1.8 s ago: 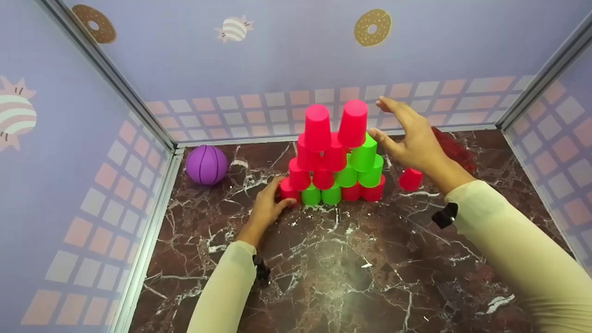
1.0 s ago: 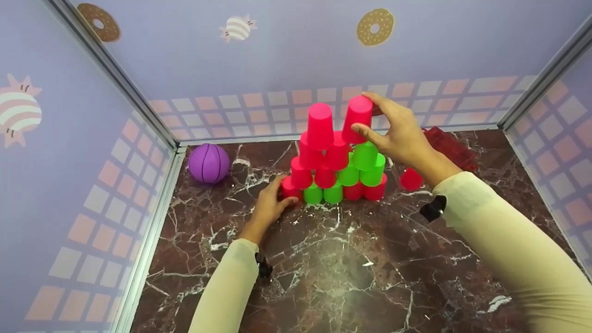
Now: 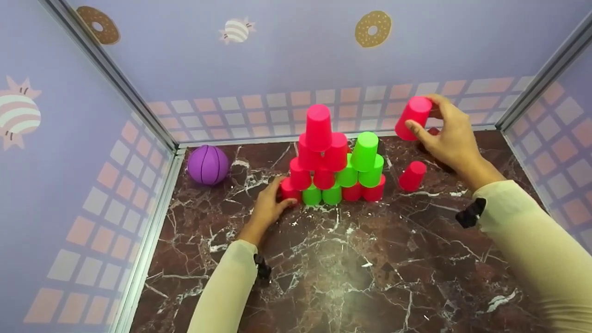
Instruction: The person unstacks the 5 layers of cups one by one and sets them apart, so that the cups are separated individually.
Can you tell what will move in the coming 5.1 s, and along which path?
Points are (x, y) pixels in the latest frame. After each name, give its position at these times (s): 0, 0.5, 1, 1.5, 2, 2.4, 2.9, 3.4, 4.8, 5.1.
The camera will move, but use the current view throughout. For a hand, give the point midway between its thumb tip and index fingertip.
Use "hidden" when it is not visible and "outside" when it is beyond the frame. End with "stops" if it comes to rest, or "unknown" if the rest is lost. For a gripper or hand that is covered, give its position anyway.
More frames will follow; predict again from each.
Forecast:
pink plastic cup: (413, 118) (436, 144) (442, 160) (432, 171) (428, 174) (427, 172) (422, 169) stops
right hand: (410, 108) (434, 134) (442, 151) (432, 164) (427, 169) (427, 168) (429, 154) (399, 118) (311, 116) (310, 116)

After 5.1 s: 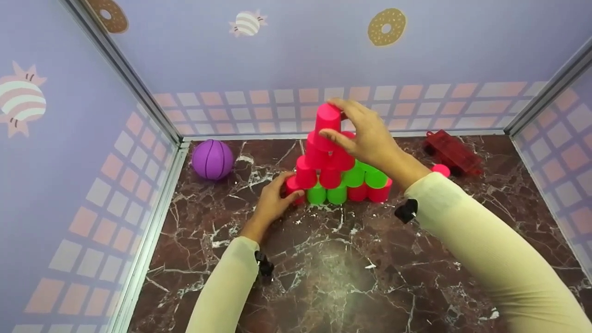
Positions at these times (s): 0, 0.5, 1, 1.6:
pink plastic cup: (327, 125) (330, 123) (351, 117) (401, 116)
right hand: (321, 114) (324, 112) (345, 105) (398, 103)

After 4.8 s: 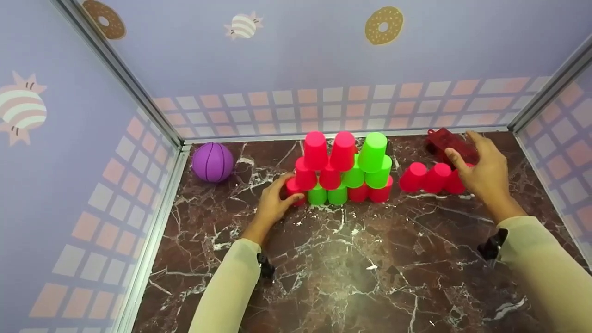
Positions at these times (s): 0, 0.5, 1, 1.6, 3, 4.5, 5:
green plastic cup: (372, 153) (372, 153) (372, 152) (372, 151) (422, 157) (421, 197) (420, 197)
right hand: (452, 137) (397, 132) (370, 140) (369, 140) (421, 147) (418, 188) (417, 188)

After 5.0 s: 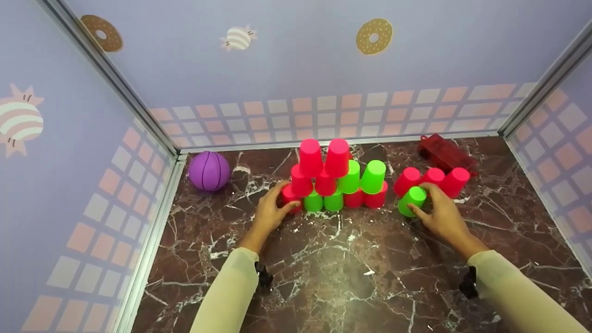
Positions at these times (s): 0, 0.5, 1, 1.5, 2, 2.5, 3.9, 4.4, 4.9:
pink plastic cup: (337, 158) (337, 158) (337, 158) (337, 158) (337, 158) (337, 157) (363, 151) (386, 153) (412, 156)
right hand: (411, 193) (412, 186) (408, 165) (376, 148) (344, 147) (334, 146) (359, 140) (384, 143) (410, 146)

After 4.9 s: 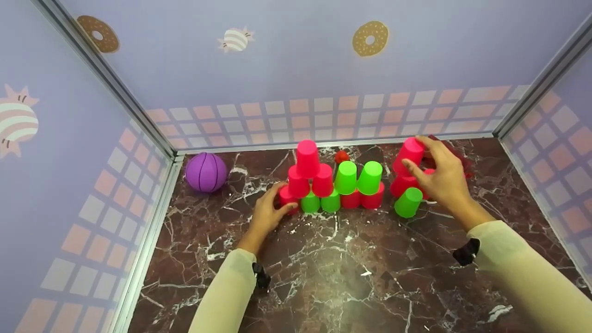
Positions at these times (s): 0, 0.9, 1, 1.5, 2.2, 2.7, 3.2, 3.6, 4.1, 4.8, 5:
pink plastic cup: (408, 157) (436, 179) (437, 180) (434, 195) (432, 201) (430, 202) (425, 204) stops
right hand: (407, 147) (434, 167) (436, 169) (432, 185) (431, 194) (431, 190) (427, 173) (406, 161) (373, 150) (326, 148) (314, 149)

